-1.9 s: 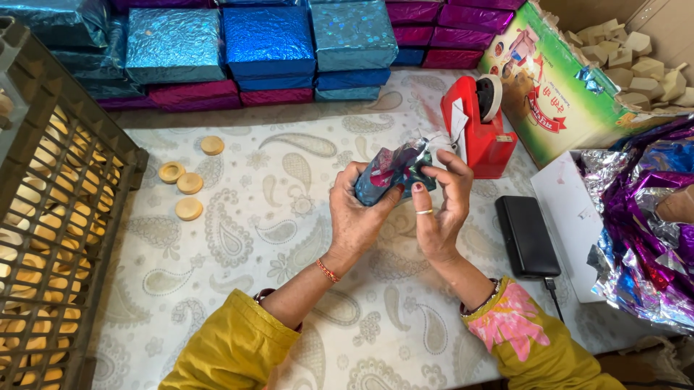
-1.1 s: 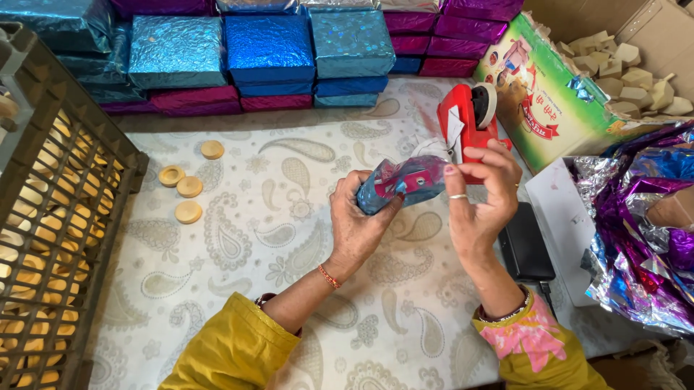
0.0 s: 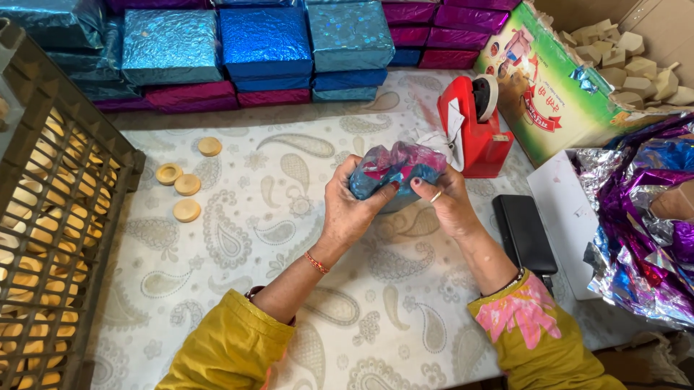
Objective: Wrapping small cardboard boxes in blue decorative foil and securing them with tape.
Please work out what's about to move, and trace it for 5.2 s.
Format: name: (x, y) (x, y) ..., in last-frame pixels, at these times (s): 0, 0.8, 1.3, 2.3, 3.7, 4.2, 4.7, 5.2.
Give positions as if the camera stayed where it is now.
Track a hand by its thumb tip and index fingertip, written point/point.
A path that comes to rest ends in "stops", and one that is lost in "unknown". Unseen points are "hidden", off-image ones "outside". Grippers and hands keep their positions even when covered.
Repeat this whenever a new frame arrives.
left hand: (396, 185)/(380, 177) (396, 186)/(379, 178) (397, 184)/(380, 179) (378, 184)/(351, 158) (372, 186)/(351, 183) (386, 190)/(371, 187) (383, 195)/(380, 178) (376, 188)/(350, 165)
right hand: (415, 183)/(412, 164) (414, 191)/(423, 176) (445, 179)/(448, 158) (401, 188)/(421, 153) (399, 185)/(414, 171) stops

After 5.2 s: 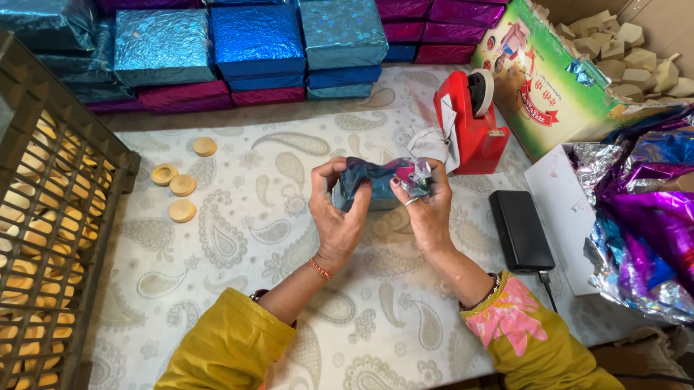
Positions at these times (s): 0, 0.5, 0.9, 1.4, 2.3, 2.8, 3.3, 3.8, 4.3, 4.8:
left hand: (370, 186)/(344, 163) (385, 186)/(352, 152) (387, 187)/(355, 157) (389, 191)/(361, 160) (391, 190)/(363, 159) (389, 190)/(356, 152) (370, 188)/(330, 167) (366, 185)/(356, 182) (374, 188)/(374, 176) (373, 183)/(341, 129)
right hand: (395, 182)/(410, 168) (402, 187)/(419, 153) (412, 179)/(419, 175) (401, 186)/(400, 176) (414, 180)/(426, 148) (399, 181)/(407, 156) (388, 183)/(407, 156) (393, 179)/(409, 156) (393, 179)/(407, 157) (392, 180)/(404, 159)

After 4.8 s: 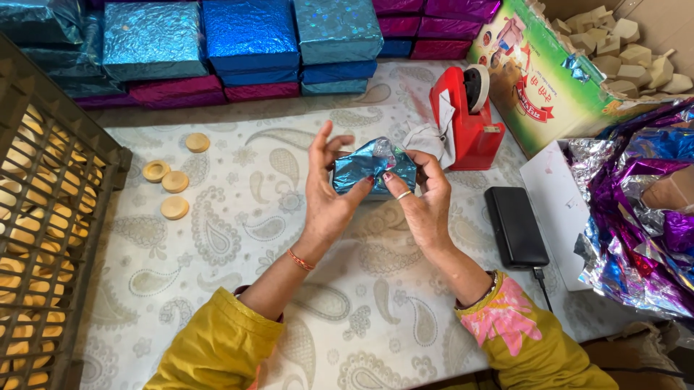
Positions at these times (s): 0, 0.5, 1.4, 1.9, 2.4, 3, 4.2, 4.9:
small box wrapped in blue foil: (373, 171) (376, 182) stops
left hand: (368, 180)/(336, 126) (366, 187)/(373, 178) (363, 192)/(373, 180) (363, 197)/(369, 193) (370, 185)/(374, 168) (364, 186)/(367, 165) (376, 201)/(365, 180) (370, 195)/(367, 170)
right hand: (388, 177)/(400, 156) (392, 185)/(400, 179) (393, 182)/(394, 180) (398, 178)/(401, 178) (393, 178)/(396, 178) (391, 180)/(394, 170) stops

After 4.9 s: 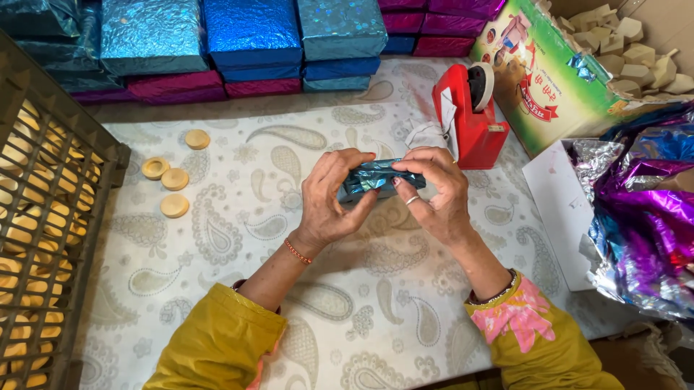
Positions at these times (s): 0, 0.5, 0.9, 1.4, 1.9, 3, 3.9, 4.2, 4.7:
small box wrapped in blue foil: (381, 179) (377, 176) (379, 174) (379, 173) (381, 166) stops
right hand: (399, 183)/(399, 165) (397, 177)/(400, 170) (397, 176)/(400, 170) (398, 175)/(401, 170) (405, 181)/(403, 166) (398, 175)/(408, 149) (421, 168)/(422, 147) (444, 150)/(444, 140) (526, 107)/(526, 105)

